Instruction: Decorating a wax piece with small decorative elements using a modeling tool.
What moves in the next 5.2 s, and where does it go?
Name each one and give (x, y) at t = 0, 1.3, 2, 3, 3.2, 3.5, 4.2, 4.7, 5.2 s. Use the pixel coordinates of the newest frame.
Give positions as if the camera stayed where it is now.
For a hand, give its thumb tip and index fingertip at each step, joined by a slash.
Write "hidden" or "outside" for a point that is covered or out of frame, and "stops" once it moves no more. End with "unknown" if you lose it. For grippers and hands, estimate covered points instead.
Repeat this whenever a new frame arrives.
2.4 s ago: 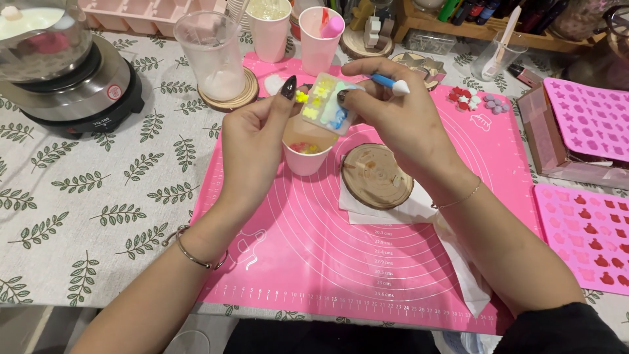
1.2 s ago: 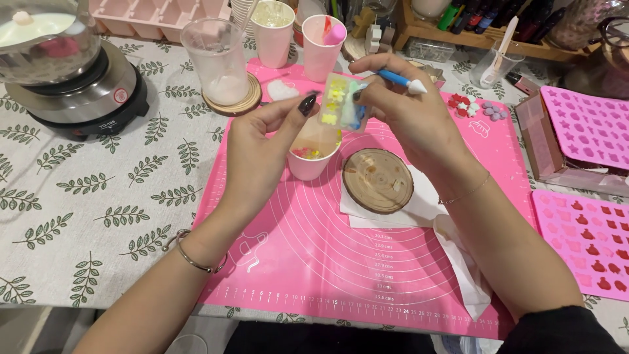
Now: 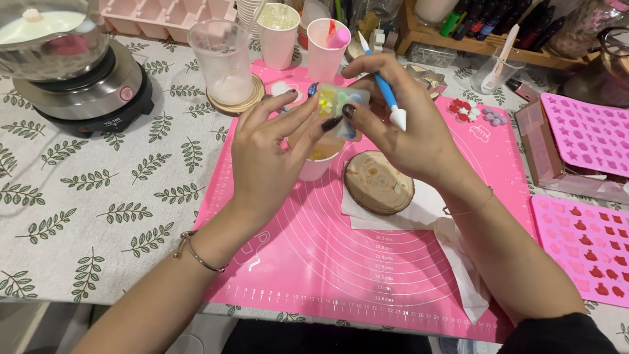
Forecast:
blue modeling tool with white tips: (384, 88) (372, 95) (375, 90) (367, 95) (367, 97) (373, 90) (366, 96) (377, 87) (387, 77)
left hand: (320, 128)/(313, 97) (317, 136)/(313, 107) (317, 137)/(315, 106) (315, 134)/(312, 109) (312, 133)/(311, 109) (316, 137)/(312, 107) (311, 128)/(306, 109) (309, 137)/(309, 105) (312, 135)/(313, 94)

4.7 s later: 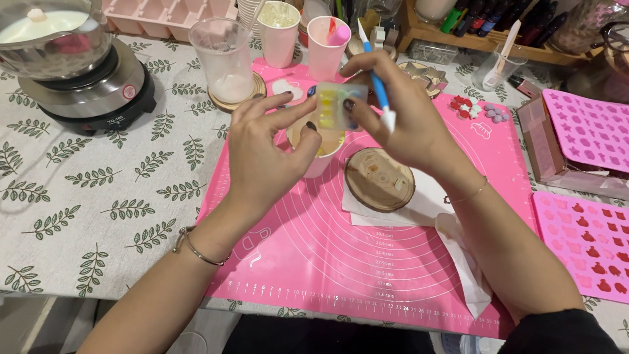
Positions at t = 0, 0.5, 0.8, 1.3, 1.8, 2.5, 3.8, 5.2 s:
blue modeling tool with white tips: (377, 83) (388, 73) (385, 77) (377, 84) (374, 86) (376, 83) (375, 83) (425, 64)
left hand: (310, 133)/(310, 101) (313, 131)/(314, 90) (319, 135)/(313, 94) (319, 140)/(313, 102) (320, 140)/(312, 105) (317, 136)/(314, 101) (316, 138)/(309, 103) (354, 138)/(325, 80)
right hand: (349, 106)/(348, 73) (356, 97)/(352, 68) (349, 105)/(351, 72) (346, 113)/(348, 78) (346, 114)/(350, 80) (346, 111)/(351, 79) (344, 109)/(351, 77) (398, 76)/(389, 65)

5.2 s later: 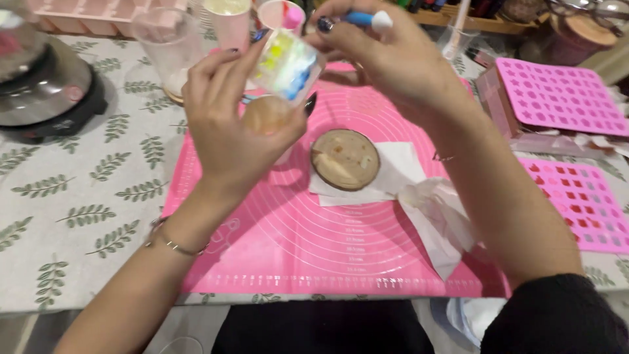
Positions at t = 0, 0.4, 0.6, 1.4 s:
small translucent silicone mold with yellow and blue wax: (287, 67) (367, 164) (353, 151) (362, 221)
blue modeling tool with white tips: (360, 19) (449, 161) (456, 161) (435, 136)
left hand: (303, 107)/(260, 46) (364, 193)/(358, 134) (351, 181)/(347, 126) (349, 254)/(373, 188)
right hand: (334, 34)/(325, 23) (422, 200)/(419, 163) (429, 194)/(428, 162) (438, 125)/(423, 133)

